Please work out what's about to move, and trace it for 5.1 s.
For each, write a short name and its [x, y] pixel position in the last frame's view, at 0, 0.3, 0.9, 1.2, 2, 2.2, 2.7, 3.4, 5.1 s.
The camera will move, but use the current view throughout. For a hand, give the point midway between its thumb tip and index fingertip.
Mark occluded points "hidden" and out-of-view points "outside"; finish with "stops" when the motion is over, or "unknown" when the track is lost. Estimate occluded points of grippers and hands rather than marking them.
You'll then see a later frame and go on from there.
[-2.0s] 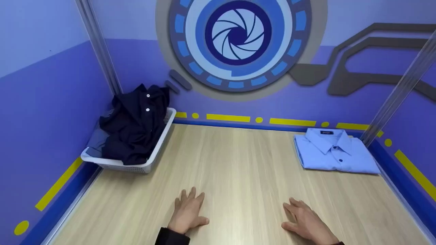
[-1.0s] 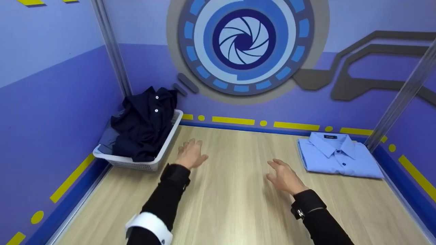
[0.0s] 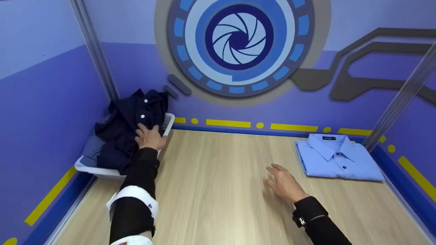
dark navy shirt: [129, 126] [131, 125] [131, 127] [138, 135] [201, 184] [211, 195] [200, 185] [200, 177] [250, 201]
left hand: [164, 133] [159, 133] [163, 123] [186, 120] [245, 200] [222, 180] [249, 202] [242, 188] [243, 183]
right hand: [270, 175] [271, 177] [273, 178] [267, 176] [258, 183] [260, 182] [259, 192] [272, 185] [276, 177]

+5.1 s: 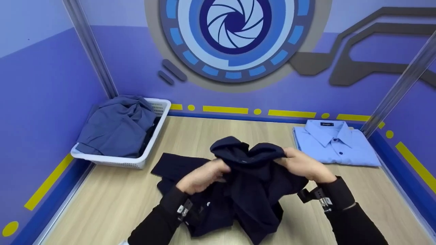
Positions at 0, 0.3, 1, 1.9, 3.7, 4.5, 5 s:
dark navy shirt: [242, 187] [248, 187] [237, 163] [242, 159] [237, 177] [239, 180] [241, 179]
right hand: [270, 163] [281, 168] [305, 151] [300, 127] [285, 191] [303, 201] [324, 163]

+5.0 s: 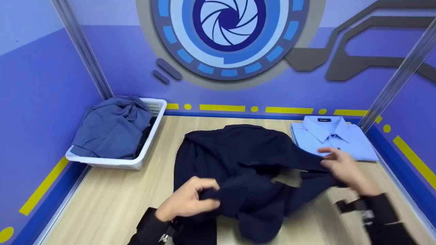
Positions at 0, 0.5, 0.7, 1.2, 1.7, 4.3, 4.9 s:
dark navy shirt: [238, 178] [242, 185] [243, 185] [240, 181] [241, 183] [241, 183] [243, 186]
left hand: [222, 204] [232, 232] [228, 205] [214, 191] unknown
right hand: [321, 160] [331, 154] [297, 180] [275, 194] [268, 220] [289, 234] [291, 227]

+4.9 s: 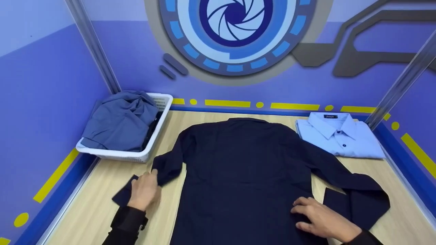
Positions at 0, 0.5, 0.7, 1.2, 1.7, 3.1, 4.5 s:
dark navy shirt: [247, 180] [247, 180] [248, 178] [249, 173] [249, 178] [254, 181] [265, 181]
left hand: [160, 181] [185, 164] [219, 175] [251, 186] [231, 219] [191, 213] unknown
right hand: [293, 221] [269, 208] [253, 204] [247, 198] [252, 204] [288, 156] [335, 124]

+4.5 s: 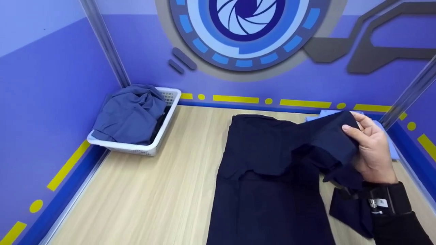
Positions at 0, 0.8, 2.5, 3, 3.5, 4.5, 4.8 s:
dark navy shirt: [271, 178] [272, 178] [270, 178] [266, 177] [267, 175] [269, 168] [265, 166]
right hand: [347, 122] [315, 154] [281, 174] [272, 171] [262, 172] [258, 183] [261, 185]

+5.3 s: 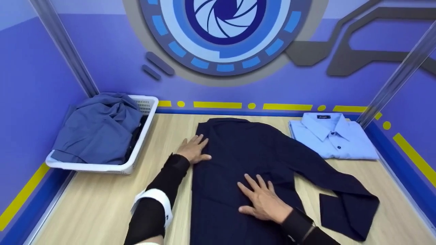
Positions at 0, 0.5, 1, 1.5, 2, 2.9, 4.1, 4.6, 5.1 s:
dark navy shirt: [245, 177] [233, 176] [236, 179] [234, 181] [235, 184] [233, 184] [231, 182] [234, 186] [225, 186]
left hand: [211, 150] [200, 145] [226, 195] [222, 239] [224, 241] [263, 188] [248, 204] [211, 162] unknown
right hand: [241, 198] [244, 199] [332, 181] [345, 201] [332, 173] [260, 172] [253, 201] [292, 226] [283, 244]

